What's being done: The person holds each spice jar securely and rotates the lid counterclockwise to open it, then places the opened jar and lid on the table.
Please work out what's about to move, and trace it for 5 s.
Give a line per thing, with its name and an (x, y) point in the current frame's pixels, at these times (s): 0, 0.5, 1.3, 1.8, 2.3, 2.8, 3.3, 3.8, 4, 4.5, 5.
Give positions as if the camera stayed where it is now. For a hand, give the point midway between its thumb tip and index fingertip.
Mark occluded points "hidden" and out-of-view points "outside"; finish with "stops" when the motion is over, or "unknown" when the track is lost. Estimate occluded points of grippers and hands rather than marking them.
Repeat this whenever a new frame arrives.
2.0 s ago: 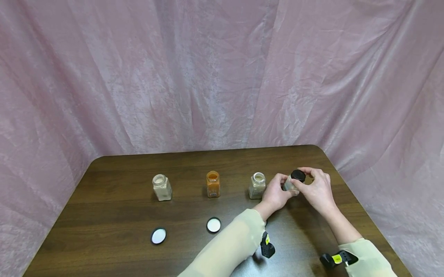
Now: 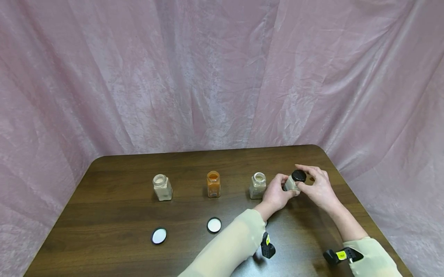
black jar lid with white liner: (299, 175) (299, 176) (299, 176) (299, 175) (302, 173) (305, 171) (307, 171) (311, 174) (312, 178) (312, 189) (305, 206)
right hand: (294, 174) (294, 174) (294, 175) (294, 173) (296, 170) (299, 169) (302, 169) (305, 172) (306, 177) (309, 186) (300, 201)

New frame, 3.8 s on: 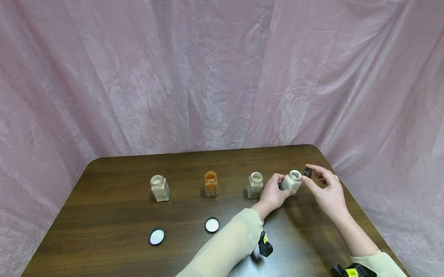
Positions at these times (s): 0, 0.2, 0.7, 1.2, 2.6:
black jar lid with white liner: (307, 172) (309, 176) (309, 188) (302, 205) (295, 215)
right hand: (301, 170) (303, 175) (306, 184) (297, 200) (293, 214)

